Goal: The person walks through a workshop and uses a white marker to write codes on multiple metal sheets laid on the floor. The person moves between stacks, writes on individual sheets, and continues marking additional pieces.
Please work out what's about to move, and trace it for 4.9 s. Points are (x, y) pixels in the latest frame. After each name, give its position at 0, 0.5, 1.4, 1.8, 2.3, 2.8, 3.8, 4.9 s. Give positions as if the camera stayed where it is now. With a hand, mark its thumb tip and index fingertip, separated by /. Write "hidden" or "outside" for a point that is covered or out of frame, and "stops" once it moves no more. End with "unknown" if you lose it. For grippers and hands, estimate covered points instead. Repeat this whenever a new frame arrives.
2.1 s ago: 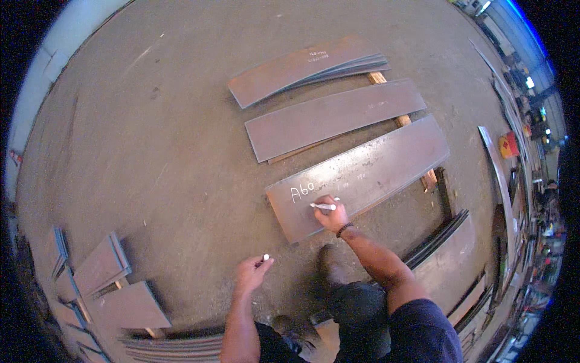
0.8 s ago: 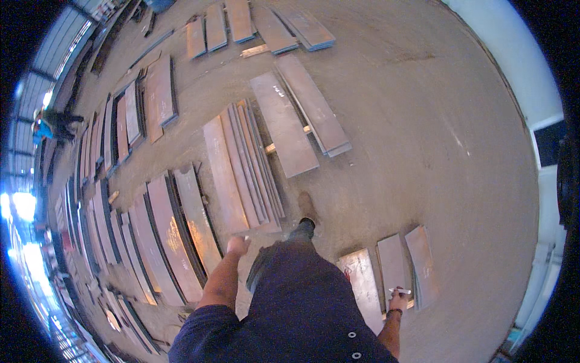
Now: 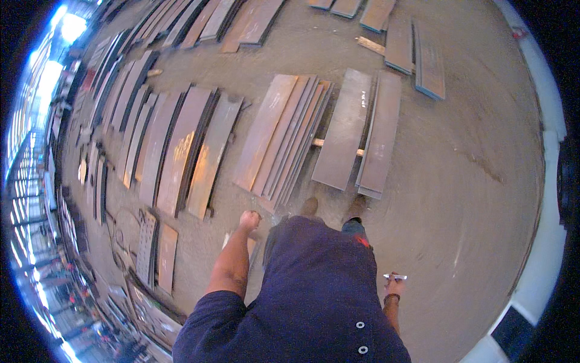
white paint marker: (396, 277) (437, 221) (405, 195) (306, 185) (247, 165) (250, 168) stops
left hand: (257, 216)/(260, 220) (286, 249)/(285, 243) (266, 281)/(266, 278) (237, 236)/(238, 234) (275, 214)/(276, 212) (274, 209)/(275, 208) (270, 206)/(271, 205) (270, 206)/(272, 205)
right hand: (391, 276)/(393, 273) (432, 223)/(432, 222) (396, 203)/(400, 200) (302, 195)/(307, 189) (249, 171)/(248, 169) stops

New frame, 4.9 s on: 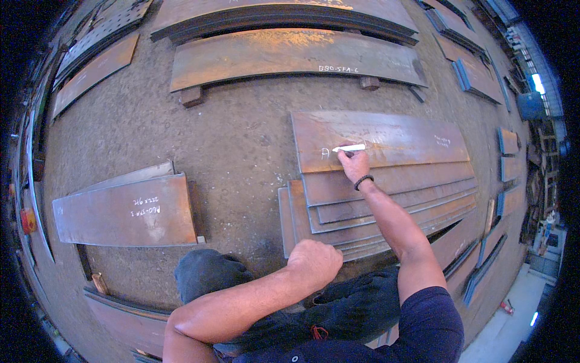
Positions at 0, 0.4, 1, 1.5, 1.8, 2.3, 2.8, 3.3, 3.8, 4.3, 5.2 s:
white paint marker: (350, 148) (354, 150) (361, 144) (352, 144) (353, 140) (351, 140) (352, 139) (352, 143) (358, 142) (355, 145) (352, 142)
right hand: (337, 150)/(338, 148) (342, 153)/(343, 150) (349, 146)/(351, 142) (341, 146)/(345, 143) (342, 144)/(346, 141) (340, 142)/(345, 142) (339, 143)/(347, 146) (339, 147)/(345, 149) (346, 147)/(349, 144) (343, 149)/(346, 145) (341, 145)/(344, 143)

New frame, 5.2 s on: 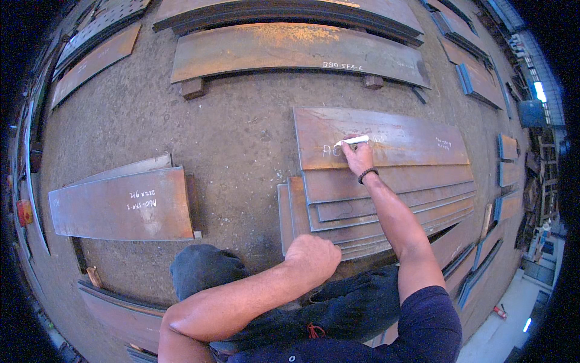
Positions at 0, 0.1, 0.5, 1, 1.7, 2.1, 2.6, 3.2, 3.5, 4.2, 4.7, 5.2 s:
white paint marker: (353, 141) (354, 145) (353, 144) (342, 142) (359, 146) (359, 145) (372, 138) (424, 305) outside outside outside outside
small white marker cap: hidden hidden hidden hidden hidden hidden hidden hidden hidden hidden outside (458, 350)
left hand: (324, 262)/(323, 259) (325, 262)/(324, 259) (326, 260)/(324, 258) (322, 259)/(322, 256) (322, 263)/(321, 261) (322, 260)/(319, 259) (314, 260)/(313, 254) (262, 325)/(254, 303) outside/(217, 350) outside outside outside
right hand: (342, 143)/(346, 141) (342, 148)/(345, 147) (343, 147)/(346, 146) (331, 146)/(333, 145) (350, 149)/(352, 147) (348, 148)/(353, 147) (362, 138)/(363, 142) (414, 310)/(410, 310) outside outside outside outside

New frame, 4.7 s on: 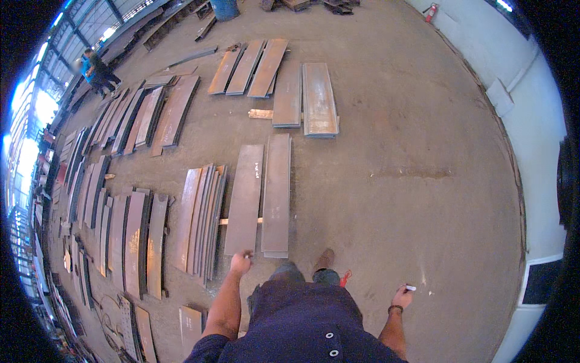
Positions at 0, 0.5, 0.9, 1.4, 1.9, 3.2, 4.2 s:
white paint marker: (411, 288) (405, 250) (416, 185) (406, 168) (401, 105) (391, 87) (386, 96)
small white marker cap: (247, 256) (254, 221) (259, 193) (269, 176) (309, 160) (317, 152) (324, 163)
left hand: (249, 262)/(249, 255) (263, 255)/(262, 252) (262, 195)/(259, 193) (270, 176)/(271, 176) (314, 159)/(310, 161) (322, 151)/(320, 152) (329, 159)/(324, 164)
right hand: (401, 285)/(402, 290) (398, 249)/(400, 251) (411, 182)/(412, 186) (400, 167)/(401, 168) (397, 105)/(400, 110) (386, 89)/(389, 92) (383, 97)/(386, 100)

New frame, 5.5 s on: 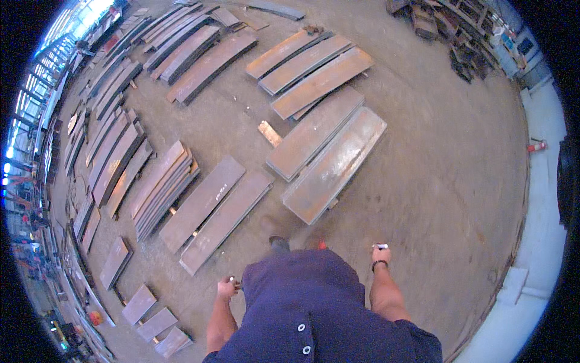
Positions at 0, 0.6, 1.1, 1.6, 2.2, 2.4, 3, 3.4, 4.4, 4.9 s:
white paint marker: (381, 246) (334, 206) (293, 229) (337, 235) (456, 253) (470, 217) (491, 118) (471, 53) outside outside
small white marker cap: (231, 279) (233, 237) (252, 220) (259, 220) hidden hidden hidden hidden hidden hidden
left hand: (235, 280)/(234, 276) (234, 239)/(232, 236) (246, 216)/(247, 215) (257, 215)/(261, 215) (284, 222)/(282, 222) (307, 196)/(304, 198) (391, 97)/(387, 98) (389, 100)/(386, 104) outside/(370, 1) (370, 22)/(372, 27)
right hand: (375, 246)/(377, 249) (333, 209)/(331, 202) (291, 235)/(288, 224) (332, 240)/(336, 228) (458, 249)/(459, 246) (469, 211)/(470, 209) (493, 117)/(494, 119) (470, 52)/(469, 52) outside outside

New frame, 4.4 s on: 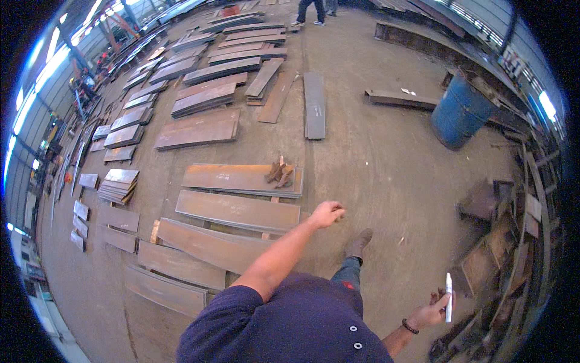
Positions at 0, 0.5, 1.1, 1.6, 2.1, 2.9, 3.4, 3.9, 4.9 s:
white paint marker: (449, 298) (453, 106) (389, 68) (353, 47) (338, 66) (317, 87) (309, 91) (304, 115) (316, 124)
left hand: (339, 215)/(337, 215) (291, 248)/(289, 254) (299, 111)/(297, 115) (352, 182)/(345, 187) (344, 120)/(344, 127) (313, 118)/(311, 119) (317, 111)/(316, 112) (332, 114)/(332, 115) (337, 115)/(338, 117)
right hand: (449, 293)/(452, 289) (444, 104)/(446, 99) (385, 69)/(385, 66) (351, 49)/(350, 47) (336, 68)/(335, 66) (317, 91)/(315, 91) (308, 92)/(306, 91) (305, 118)/(303, 117) (316, 127)/(315, 126)

